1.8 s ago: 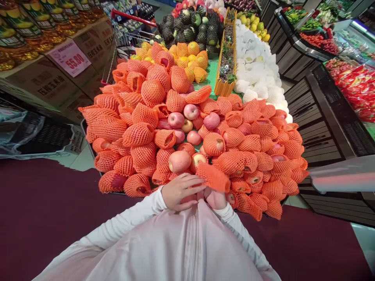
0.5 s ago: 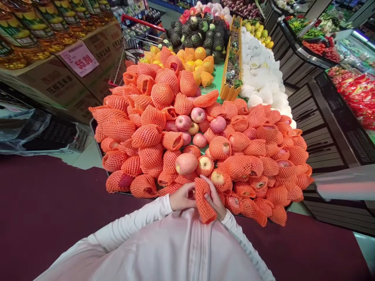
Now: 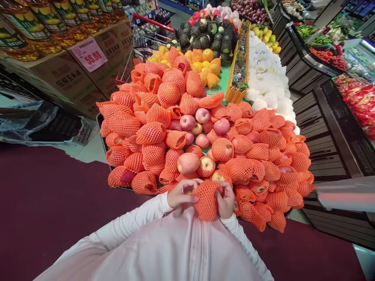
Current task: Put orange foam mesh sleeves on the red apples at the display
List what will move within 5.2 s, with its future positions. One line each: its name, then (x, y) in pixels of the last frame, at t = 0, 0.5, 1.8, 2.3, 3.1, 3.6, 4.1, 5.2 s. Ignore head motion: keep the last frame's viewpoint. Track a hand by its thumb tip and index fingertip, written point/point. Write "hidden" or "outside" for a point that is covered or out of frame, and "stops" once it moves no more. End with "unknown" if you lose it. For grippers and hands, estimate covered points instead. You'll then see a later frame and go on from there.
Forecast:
orange foam mesh sleeve: (207, 200) (187, 201) (199, 174) (198, 180) (200, 188) (200, 200) (199, 208) (252, 219)
large pale red apple: (188, 163) (188, 163) hidden (198, 179) (200, 188) (202, 203) (199, 212) (260, 225)
left hand: (199, 201)/(193, 195) (178, 178)/(186, 179) (191, 163)/(187, 168) (194, 170)/(191, 164) (185, 179)/(198, 176) (187, 187)/(200, 182) (183, 195)/(198, 191) (245, 209)/(246, 202)
right hand: (215, 188)/(217, 188) (196, 200)/(191, 196) unknown

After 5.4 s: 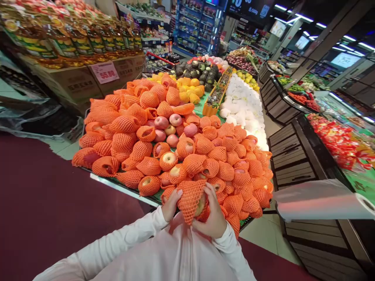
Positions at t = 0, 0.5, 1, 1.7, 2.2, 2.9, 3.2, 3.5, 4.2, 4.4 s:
orange foam mesh sleeve: (190, 200) (185, 206) (150, 201) (54, 215) (18, 196) (56, 193) (152, 154) (209, 131) (214, 132) (214, 132)
large pale red apple: (194, 201) (189, 206) (150, 202) (39, 217) (0, 197) (43, 193) (145, 153) (205, 130) (212, 131) (212, 131)
left hand: (182, 189)/(188, 187) (173, 205)/(181, 196) unknown
right hand: (192, 217)/(201, 188) (193, 221)/(194, 194) (158, 216)/(159, 211) (20, 244)/(49, 200) outside/(30, 183) (68, 188)/(59, 184) unknown

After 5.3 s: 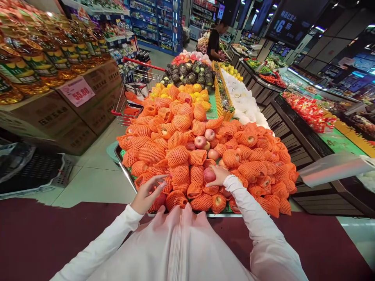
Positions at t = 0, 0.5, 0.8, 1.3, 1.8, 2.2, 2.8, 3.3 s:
orange foam mesh sleeve: (214, 123) (214, 123) (214, 124) (210, 139) (188, 206) (198, 208) (208, 203) (213, 195)
left hand: (165, 184)/(168, 177) (169, 189)/(172, 185) (170, 204)/(172, 199) (166, 209)/(169, 204) (179, 201)/(174, 200) (191, 197)/(186, 203) (205, 196)/(208, 197) (215, 189)/(217, 189)
right hand: (207, 185)/(208, 166) (211, 161)/(212, 150) (216, 132)/(213, 117) (205, 134)/(208, 135) (189, 201)/(190, 195) (208, 204)/(200, 195) (208, 193)/(204, 187) (216, 181)/(209, 179)

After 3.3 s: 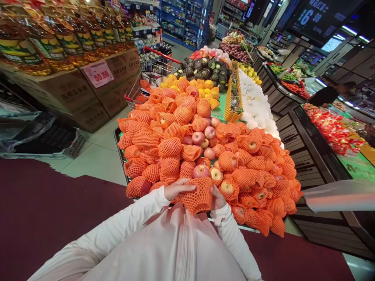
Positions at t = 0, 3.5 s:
pinkish red apple: (201, 172) (206, 199)
orange foam mesh sleeve: (196, 194) (210, 200)
left hand: (196, 187)/(200, 188) (208, 223)/(207, 183)

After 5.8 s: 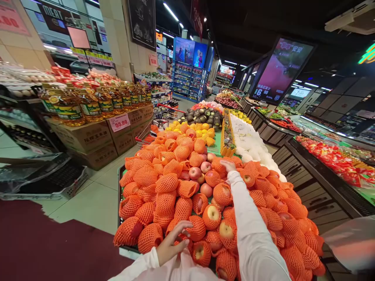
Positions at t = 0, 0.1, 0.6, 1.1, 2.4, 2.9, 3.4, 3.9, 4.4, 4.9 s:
orange foam mesh sleeve: hidden hidden (196, 254) (198, 250) outside outside outside outside outside (236, 277)
small red apple: hidden hidden hidden hidden hidden hidden (221, 205) (220, 195) (215, 203) (200, 212)
left hand: (189, 240)/(194, 229) (189, 243)/(194, 233) (191, 252)/(197, 239) (192, 246)/(191, 237) (226, 212)/(214, 200) (225, 210)/(215, 199) (227, 213)/(221, 199) (225, 202)/(221, 187) (219, 214)/(216, 196) (206, 227)/(204, 209)

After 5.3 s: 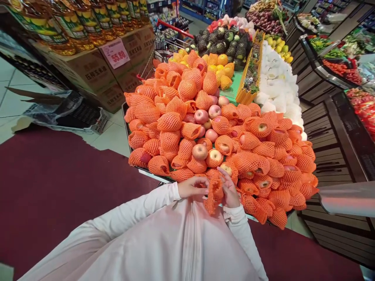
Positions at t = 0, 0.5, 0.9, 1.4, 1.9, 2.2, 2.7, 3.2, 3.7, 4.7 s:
orange foam mesh sleeve: (214, 191) (195, 177) (200, 153) (201, 151) (197, 153) (192, 153) (201, 151) (195, 155) (187, 152) (229, 145)
small red apple: (200, 151) (200, 151) (201, 152) (202, 154) (198, 155) (193, 154) (202, 152) (196, 156) (187, 153) (229, 146)
left hand: (211, 192)/(210, 192) (185, 162)/(185, 161) (192, 146)/(194, 147) (192, 150)/(195, 147) (190, 152)/(194, 146) (187, 151)/(184, 149) (193, 162)/(191, 159) (184, 146)/(197, 155) (176, 141)/(194, 151) (190, 172)/(194, 161)
right hand: (220, 182)/(218, 168) (206, 173)/(201, 177) (211, 148)/(211, 151) (215, 150)/(213, 144) (197, 166)/(193, 143) (197, 162)/(195, 145) (194, 157)/(204, 142) (184, 164)/(196, 149) (189, 168)/(192, 167) (221, 152)/(237, 139)

